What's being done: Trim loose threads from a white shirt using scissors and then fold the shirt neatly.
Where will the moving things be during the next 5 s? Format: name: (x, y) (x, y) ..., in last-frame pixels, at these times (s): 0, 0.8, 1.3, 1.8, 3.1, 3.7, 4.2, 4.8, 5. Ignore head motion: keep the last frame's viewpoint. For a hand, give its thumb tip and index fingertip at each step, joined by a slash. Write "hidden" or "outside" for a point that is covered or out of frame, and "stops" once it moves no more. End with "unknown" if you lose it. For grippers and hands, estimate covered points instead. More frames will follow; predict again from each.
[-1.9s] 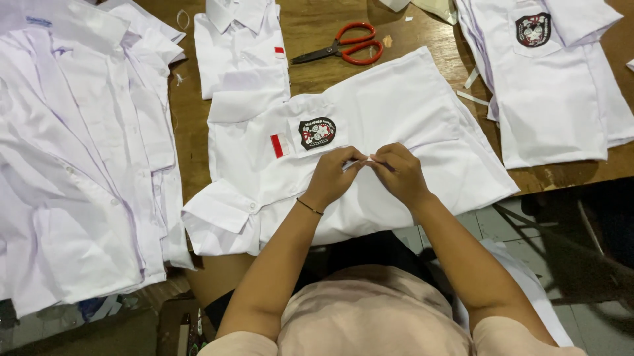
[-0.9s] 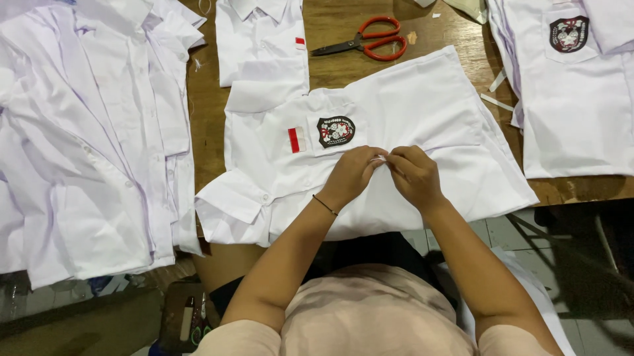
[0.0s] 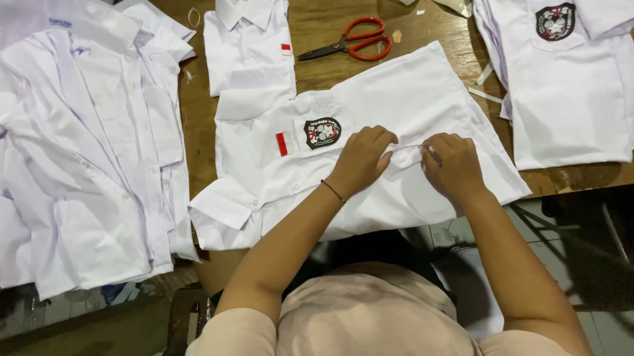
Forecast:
left hand: (389, 154)/(395, 143) (414, 134)/(414, 131) (420, 136)/(418, 130) (423, 132)/(419, 130) (428, 144)/(427, 139) (420, 148)/(423, 148) (422, 146)/(422, 150) (426, 145)/(424, 142) (426, 143)/(424, 141)
right hand: (423, 149)/(427, 148) (432, 134)/(434, 133) (419, 150)/(417, 145) (425, 145)/(428, 139) (429, 144)/(440, 136) (425, 150)/(434, 152) (425, 148)/(438, 157) (429, 144)/(431, 142) (431, 143)/(432, 143)

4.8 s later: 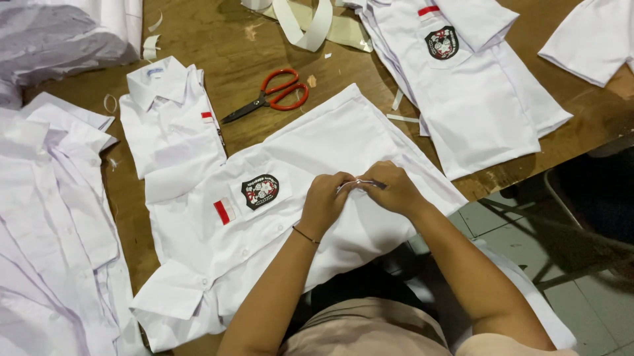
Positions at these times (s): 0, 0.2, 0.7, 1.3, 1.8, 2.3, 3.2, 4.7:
white shirt with crest and red flag patch: (295, 206) (296, 205) (297, 205) (295, 203) (293, 208) (282, 218) (237, 251) outside
left hand: (356, 185)/(354, 182) (355, 183)/(353, 181) (356, 184)/(355, 181) (356, 185)/(353, 175) (347, 192)/(351, 180) (269, 276)/(274, 263) (211, 341)/(208, 337) outside/(89, 341)
right hand: (356, 185)/(358, 182) (358, 183)/(360, 182) (360, 180)/(364, 183) (363, 181)/(358, 181) (358, 184)/(355, 181) (362, 198)/(362, 195) (145, 297)/(119, 297) (262, 351)/(253, 330)

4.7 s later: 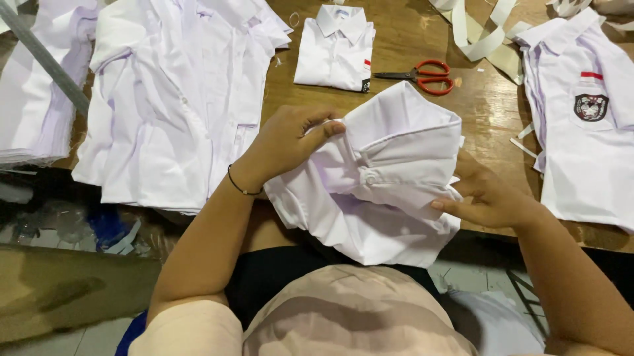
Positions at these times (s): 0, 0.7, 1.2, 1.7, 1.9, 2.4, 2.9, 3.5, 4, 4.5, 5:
white shirt with crest and red flag patch: (371, 188) (388, 250) (378, 222) (385, 195) (382, 197) (378, 198) (378, 200) (374, 203) (373, 204) (373, 204) (365, 206)
left hand: (342, 126)/(337, 133) (318, 212)/(338, 215) (333, 160)/(339, 165) (340, 121)/(338, 115) (334, 137)/(334, 132) (372, 114)/(371, 114) (386, 122)/(373, 119) (349, 147)/(356, 134) (347, 143)/(348, 126) (351, 141)/(348, 128) (343, 141)/(346, 135)
right hand: (435, 206)/(422, 196) (475, 280)/(503, 294) (454, 204)/(443, 198) (453, 156)/(463, 167) (441, 162)/(446, 161) (387, 105)/(390, 128) (402, 147)/(410, 147) (402, 150)/(408, 152) (404, 150)/(409, 130) (358, 137)/(352, 130) (352, 126)/(349, 124)

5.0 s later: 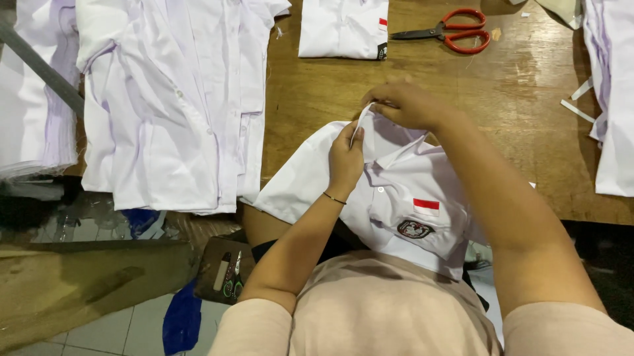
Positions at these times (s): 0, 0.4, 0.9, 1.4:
left hand: (360, 128)/(363, 119) (359, 131)/(367, 127) (364, 117)/(358, 142) (389, 108)/(382, 95)
right hand: (370, 110)/(366, 108) (378, 111)/(372, 103) (382, 113)/(382, 116) (417, 109)/(418, 115)

